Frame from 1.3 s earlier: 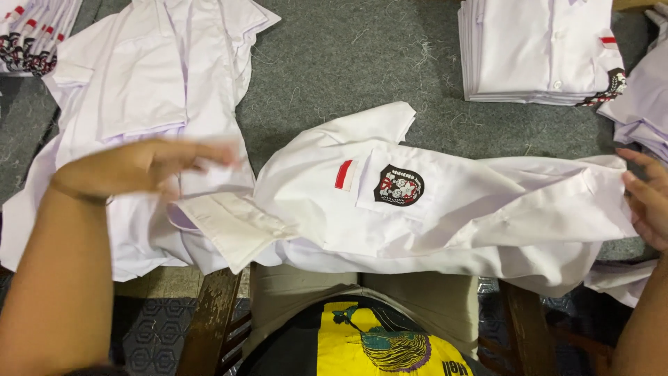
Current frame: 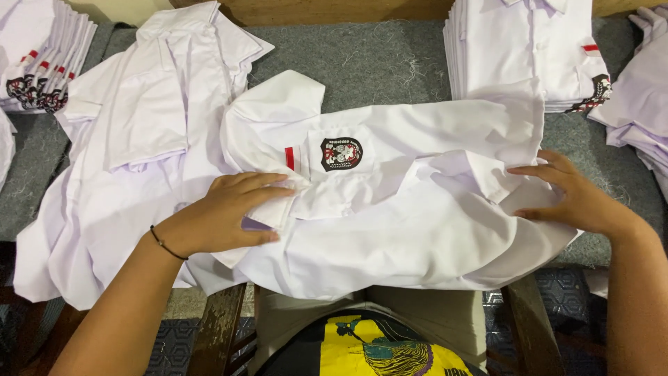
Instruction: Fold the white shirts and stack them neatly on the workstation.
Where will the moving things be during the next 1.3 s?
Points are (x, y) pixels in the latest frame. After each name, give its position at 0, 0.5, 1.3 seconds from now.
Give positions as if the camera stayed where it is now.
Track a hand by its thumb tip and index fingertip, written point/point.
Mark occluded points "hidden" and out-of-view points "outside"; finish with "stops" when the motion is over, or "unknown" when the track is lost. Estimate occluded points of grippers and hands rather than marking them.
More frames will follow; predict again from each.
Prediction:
left hand: (271, 235)/(294, 194) (244, 233)/(262, 226) (215, 229)/(224, 215)
right hand: (521, 214)/(510, 177) (534, 186)/(538, 171) (546, 171)/(564, 148)

